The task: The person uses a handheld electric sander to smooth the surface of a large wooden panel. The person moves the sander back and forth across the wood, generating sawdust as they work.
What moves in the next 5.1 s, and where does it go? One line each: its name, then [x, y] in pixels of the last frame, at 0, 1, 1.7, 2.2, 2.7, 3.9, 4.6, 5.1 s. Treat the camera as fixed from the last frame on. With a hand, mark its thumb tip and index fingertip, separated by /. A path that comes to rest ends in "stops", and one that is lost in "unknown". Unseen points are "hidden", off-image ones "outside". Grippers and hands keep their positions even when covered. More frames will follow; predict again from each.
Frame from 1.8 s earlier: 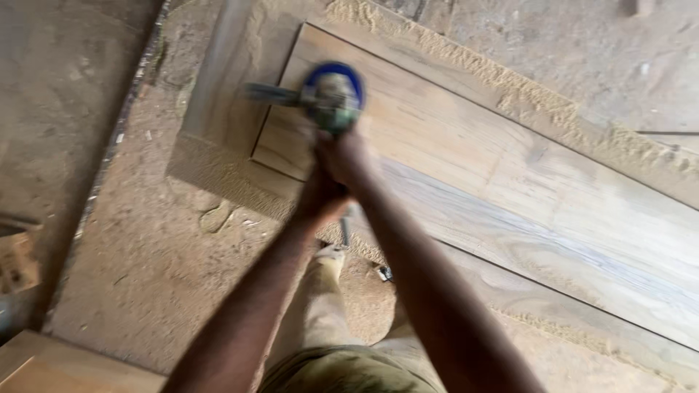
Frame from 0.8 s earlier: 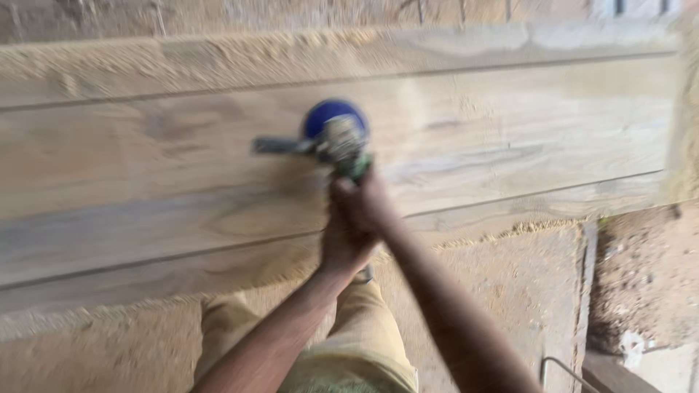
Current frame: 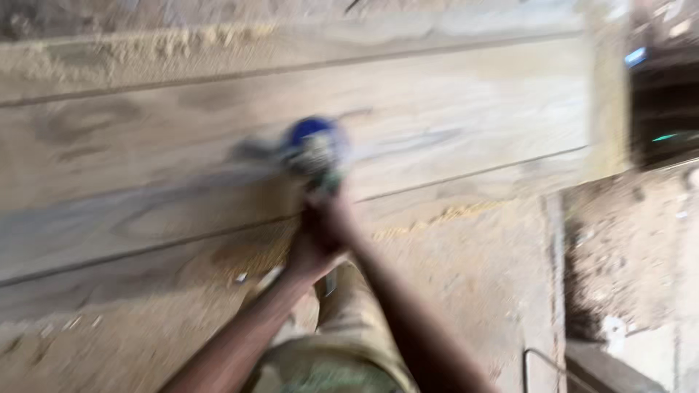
green electric sander with blue disc: [315, 159] [481, 165] [370, 183] [185, 247] [9, 355] outside outside outside
left hand: [358, 228]/[333, 187] [485, 225]/[466, 191] [372, 268]/[343, 219] [248, 316]/[202, 294] [83, 372]/[53, 375] outside outside outside
right hand: [302, 194]/[323, 179] [478, 177]/[475, 176] [358, 203]/[358, 192] [203, 280]/[207, 258] [39, 367]/[48, 338] outside outside/[29, 339] outside

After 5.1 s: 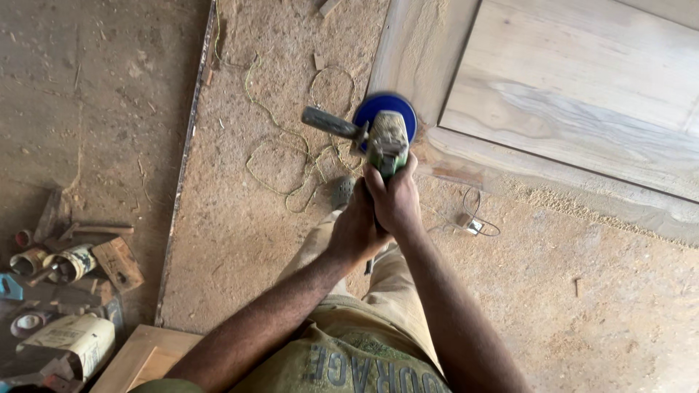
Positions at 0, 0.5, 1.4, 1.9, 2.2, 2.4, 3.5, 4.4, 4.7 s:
green electric sander with blue disc: [387, 141] [405, 151] [398, 139] [394, 172] [388, 164] [410, 186] [417, 189] [448, 210] [419, 191]
left hand: [403, 221]/[367, 174] [416, 234]/[385, 188] [414, 219]/[378, 182] [410, 249]/[376, 206] [408, 244]/[373, 201] [416, 262]/[385, 218] [415, 262]/[388, 217] [427, 265]/[407, 246] [407, 253]/[395, 232]
right hand: [369, 168]/[408, 152] [386, 179]/[425, 164] [380, 172]/[417, 158] [376, 199]/[416, 182] [372, 193]/[411, 176] [391, 212]/[425, 199] [396, 215]/[430, 203] [428, 227]/[460, 215] [396, 218]/[414, 208]

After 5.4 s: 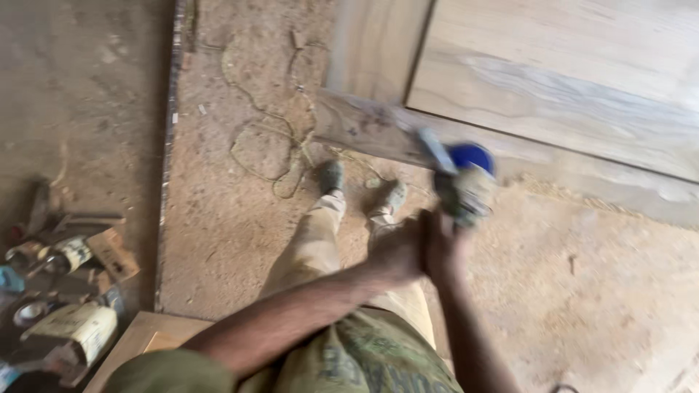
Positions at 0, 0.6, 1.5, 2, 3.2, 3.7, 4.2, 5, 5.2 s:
green electric sander with blue disc: [469, 190] [313, 150] [353, 157] [324, 109] [336, 158] [484, 209] [376, 179] [464, 202] [504, 215]
left hand: [439, 251]/[425, 230] [328, 230]/[296, 190] [365, 239]/[325, 193] [349, 194]/[311, 151] [364, 236]/[328, 192] [455, 263]/[440, 245] [382, 264]/[358, 212] [459, 271]/[431, 233] [483, 272]/[464, 253]
right hand: [436, 206]/[448, 196] [295, 185]/[342, 164] [334, 193]/[380, 174] [307, 143]/[353, 122] [320, 193]/[367, 170] [461, 222]/[476, 209] [351, 213]/[385, 198] [440, 230]/[476, 221] [477, 231]/[496, 220]

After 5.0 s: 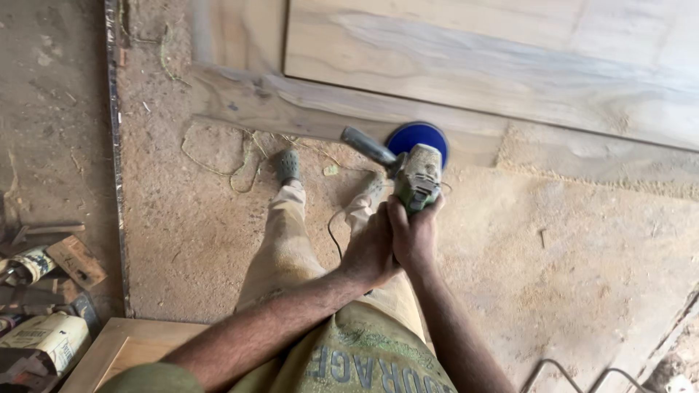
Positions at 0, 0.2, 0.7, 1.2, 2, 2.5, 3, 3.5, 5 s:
green electric sander with blue disc: [418, 174] [461, 184] [354, 159] [416, 163] [318, 144] [369, 151] [587, 163] [509, 157] [631, 176]
left hand: [414, 245]/[387, 208] [440, 244]/[424, 227] [355, 235]/[340, 200] [407, 234]/[391, 202] [349, 217]/[312, 179] [391, 227]/[353, 186] [573, 231]/[542, 203] [507, 227]/[500, 192] [621, 247]/[590, 223]
right hand: [396, 204]/[436, 193] [434, 203]/[458, 191] [334, 196]/[367, 176] [392, 194]/[428, 183] [305, 180]/[348, 154] [350, 183]/[395, 160] [560, 184]/[568, 178] [495, 179]/[493, 165] [605, 197]/[626, 183]

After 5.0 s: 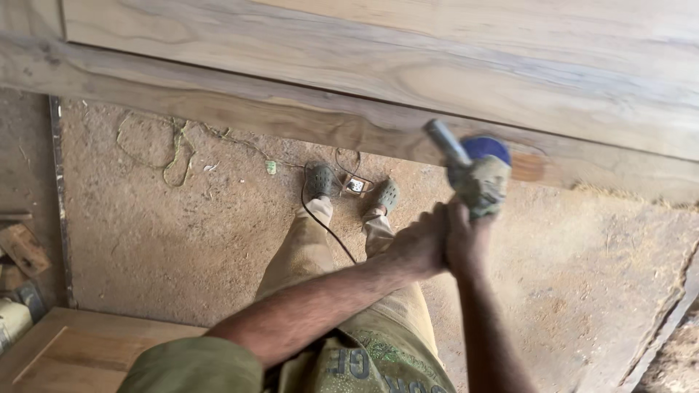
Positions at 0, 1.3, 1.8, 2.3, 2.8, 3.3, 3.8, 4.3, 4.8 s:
green electric sander with blue disc: [482, 182] [369, 154] [358, 152] [392, 164] [272, 122] [450, 154] [483, 175] [355, 146] [379, 144]
left hand: [462, 248]/[445, 224] [365, 225]/[342, 185] [356, 228]/[336, 197] [379, 234]/[367, 211] [308, 193]/[277, 159] [457, 231]/[424, 183] [473, 244]/[449, 212] [371, 216]/[349, 176] [388, 218]/[361, 178]
right hand: [458, 200]/[485, 189] [349, 181]/[390, 172] [341, 188]/[364, 165] [368, 187]/[390, 183] [259, 162]/[310, 137] [426, 179]/[465, 169] [459, 193]/[488, 193] [338, 177]/[384, 159] [359, 171]/[394, 163]

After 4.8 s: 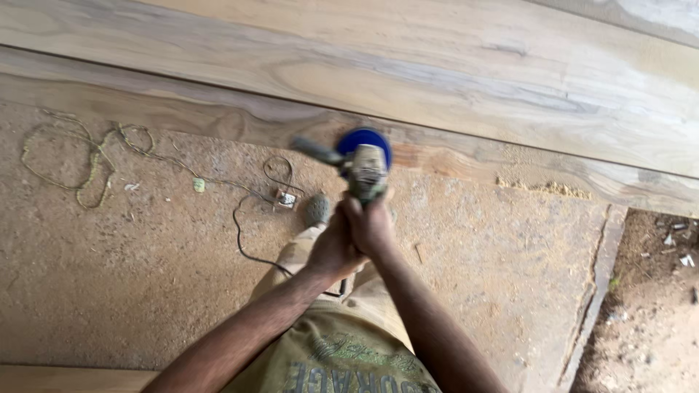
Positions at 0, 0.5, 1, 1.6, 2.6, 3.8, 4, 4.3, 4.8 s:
green electric sander with blue disc: [366, 170] [477, 190] [286, 151] [414, 168] [259, 160] [433, 172] [457, 178] [390, 177] [294, 155]
left hand: [378, 240]/[350, 203] [458, 250]/[435, 220] [313, 208]/[300, 184] [419, 236]/[395, 206] [294, 228]/[257, 192] [445, 241]/[415, 203] [453, 243]/[430, 224] [393, 239]/[374, 214] [325, 224]/[285, 187]
right hand: [348, 196]/[379, 187] [457, 203]/[478, 198] [278, 186]/[316, 165] [397, 195]/[429, 188] [246, 193]/[293, 171] [417, 197]/[444, 191] [436, 197]/[463, 185] [372, 202]/[407, 188] [281, 186]/[324, 166]

